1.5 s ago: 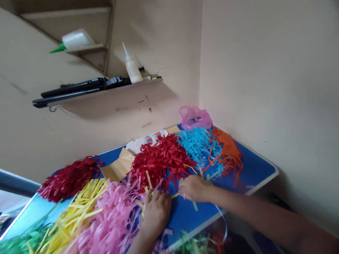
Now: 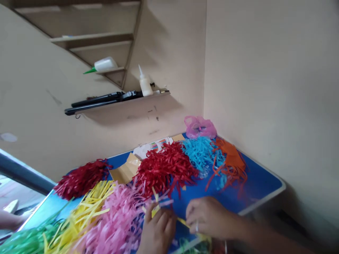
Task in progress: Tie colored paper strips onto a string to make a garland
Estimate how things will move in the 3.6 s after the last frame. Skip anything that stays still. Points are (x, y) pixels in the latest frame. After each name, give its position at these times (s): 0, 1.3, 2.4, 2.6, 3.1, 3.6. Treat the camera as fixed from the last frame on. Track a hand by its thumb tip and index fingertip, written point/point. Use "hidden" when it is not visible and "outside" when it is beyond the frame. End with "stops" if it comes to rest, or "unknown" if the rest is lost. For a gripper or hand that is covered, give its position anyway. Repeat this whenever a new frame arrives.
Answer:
multicolored paper strip garland on white string: (195, 246) outside outside outside outside outside
small bunch of yellow paper strips: (172, 214) outside outside outside outside outside
left hand: (171, 211)/(176, 212) outside/(156, 250) outside outside outside outside
right hand: (186, 216)/(185, 219) (172, 188)/(170, 190) outside outside outside outside

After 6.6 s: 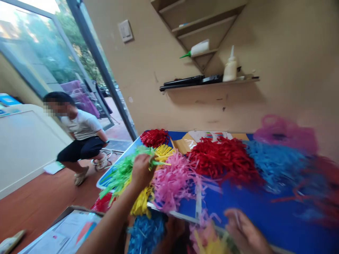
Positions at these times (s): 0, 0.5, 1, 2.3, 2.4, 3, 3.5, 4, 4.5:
small bunch of green paper strips: (146, 161) (220, 226) (237, 247) outside outside outside outside outside outside
left hand: (156, 165)/(157, 160) (216, 219)/(217, 209) (230, 229)/(229, 223) (224, 249)/(220, 248) outside/(221, 253) outside outside/(216, 251) outside outside

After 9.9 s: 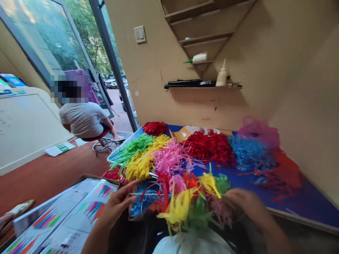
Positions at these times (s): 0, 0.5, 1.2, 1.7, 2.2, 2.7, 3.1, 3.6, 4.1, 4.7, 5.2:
multicolored paper strip garland on white string: (183, 201) (178, 207) (188, 212) (198, 218) (193, 214) (190, 200) (188, 197) (186, 197) (184, 170) (181, 178) (177, 184)
left hand: (135, 194)/(136, 182) (132, 191)/(136, 189) (168, 192)/(170, 185) (197, 201)/(197, 205) (188, 210)/(186, 210) (182, 203)/(180, 206) (176, 184)/(178, 183) (178, 177)/(178, 178) (182, 177)/(185, 172) (192, 184)/(192, 191) (182, 188)/(183, 192)
right hand: (227, 193)/(225, 198) (219, 189)/(222, 197) (208, 193)/(210, 201) (265, 184)/(262, 183) (207, 202)/(204, 206) (209, 193)/(206, 189) (205, 186)/(203, 188) (202, 181)/(201, 183) (186, 170)/(184, 176) (189, 172)/(185, 177) (185, 176)/(185, 186)

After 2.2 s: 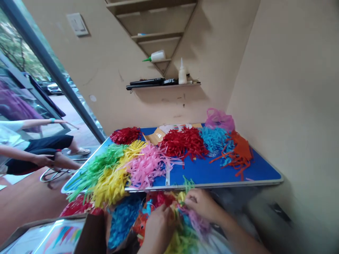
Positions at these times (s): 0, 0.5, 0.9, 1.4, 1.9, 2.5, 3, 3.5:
multicolored paper strip garland on white string: (177, 220) (170, 209) (167, 207) (165, 208) (160, 179) (158, 188) (155, 196) (149, 206)
left hand: (172, 217)/(171, 218) (162, 216)/(161, 220) (152, 199)/(155, 196) (155, 189)/(155, 189) (158, 188)/(162, 180) (169, 192)/(172, 199) (161, 199)/(163, 202) (173, 226)/(174, 227)
right hand: (188, 202)/(186, 207) (187, 194)/(185, 190) (183, 189)/(181, 191) (179, 184)/(179, 187) (162, 178)/(161, 186) (164, 180)/(162, 185) (161, 186)/(164, 195) (159, 189)/(163, 194)

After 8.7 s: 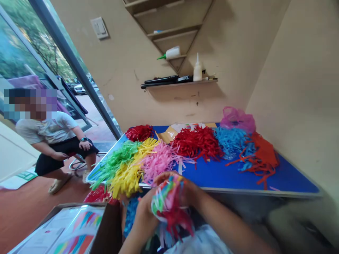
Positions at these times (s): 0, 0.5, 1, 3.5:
multicolored paper strip garland on white string: (169, 205) (86, 218) (151, 207) hidden
clear plastic packet with printed card: (189, 127) (189, 127) (189, 127) (187, 111)
right hand: (158, 185)/(155, 193) (220, 197)/(224, 206) (182, 232)/(183, 240) (195, 108)/(196, 108)

